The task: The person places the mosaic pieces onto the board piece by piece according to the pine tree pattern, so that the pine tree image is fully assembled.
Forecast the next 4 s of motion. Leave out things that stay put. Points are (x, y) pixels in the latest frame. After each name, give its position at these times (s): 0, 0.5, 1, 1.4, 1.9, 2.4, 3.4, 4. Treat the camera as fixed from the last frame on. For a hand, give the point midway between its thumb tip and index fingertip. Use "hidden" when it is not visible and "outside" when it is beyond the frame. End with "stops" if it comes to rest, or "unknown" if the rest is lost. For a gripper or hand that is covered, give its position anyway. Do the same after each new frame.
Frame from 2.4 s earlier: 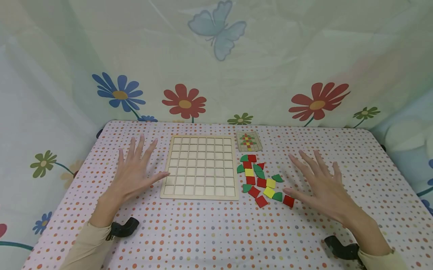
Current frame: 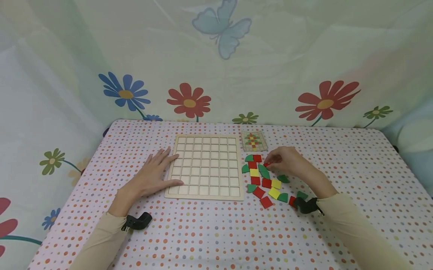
red triangle tile: (267, 165) (267, 165) (266, 165) (254, 155) (215, 143) (205, 140) stops
right hand: (275, 166) (277, 167) (276, 165) (264, 155) (225, 143) (215, 140) (214, 140) (220, 141)

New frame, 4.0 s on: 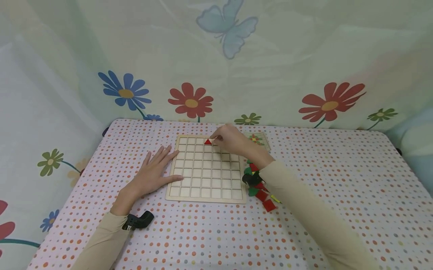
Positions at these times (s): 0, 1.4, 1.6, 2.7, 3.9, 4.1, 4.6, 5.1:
green quarter-circle tile: hidden (264, 171) (263, 170) (233, 159) (199, 149) stops
right hand: (222, 142) (270, 174) (270, 174) (242, 161) (206, 148) (206, 148) (206, 149) (207, 152)

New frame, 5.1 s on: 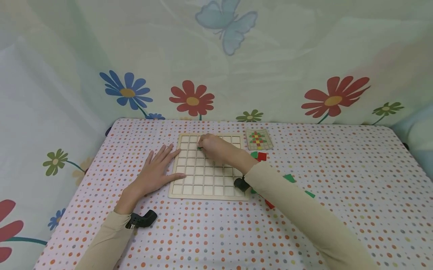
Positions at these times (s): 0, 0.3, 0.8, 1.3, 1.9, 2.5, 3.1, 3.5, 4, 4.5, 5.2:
red square tile: (272, 184) (272, 184) (272, 184) (272, 184) (271, 185) (271, 185) (272, 185) (270, 178) (226, 150) (211, 145) (210, 146)
green quarter-circle tile: (273, 178) (273, 178) (273, 178) (273, 173) (273, 168) hidden hidden hidden hidden hidden hidden
right hand: (209, 150) (219, 167) (272, 185) (279, 190) (278, 188) (279, 188) (278, 188) (277, 180) (235, 151) (219, 143) (217, 143)

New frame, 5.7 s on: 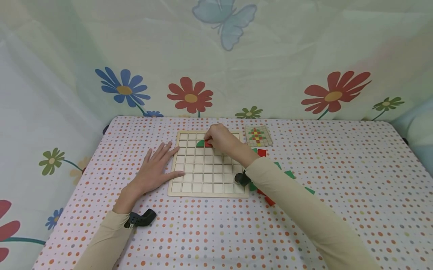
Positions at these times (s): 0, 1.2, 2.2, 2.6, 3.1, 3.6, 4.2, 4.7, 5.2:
green quarter-circle tile: (252, 187) (252, 187) (254, 186) (254, 186) (257, 184) (246, 177) (228, 149) (224, 145) (226, 146)
right hand: (215, 142) (254, 179) (262, 191) (261, 191) (262, 194) (254, 180) (236, 152) (231, 145) (231, 147)

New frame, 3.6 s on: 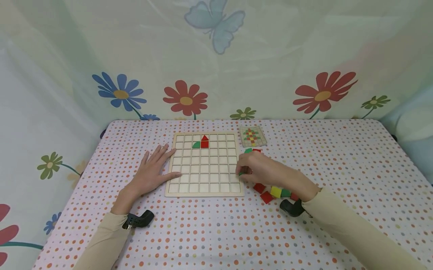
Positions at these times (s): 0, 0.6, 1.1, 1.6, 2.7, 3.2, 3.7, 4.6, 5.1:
green quarter-circle tile: (242, 175) (223, 149) (219, 145) (221, 146) (213, 144) stops
right hand: (249, 179) (231, 152) (226, 146) (227, 147) (219, 142) (223, 145) (259, 168) (251, 166) (251, 166)

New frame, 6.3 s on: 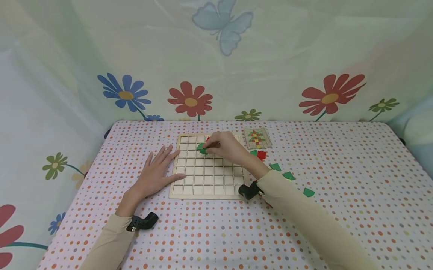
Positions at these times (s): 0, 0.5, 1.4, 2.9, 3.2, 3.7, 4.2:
green quarter-circle tile: (204, 151) (193, 154) stops
right hand: (214, 152) (201, 151) (200, 154) (238, 165) (279, 170) (283, 191) (278, 206)

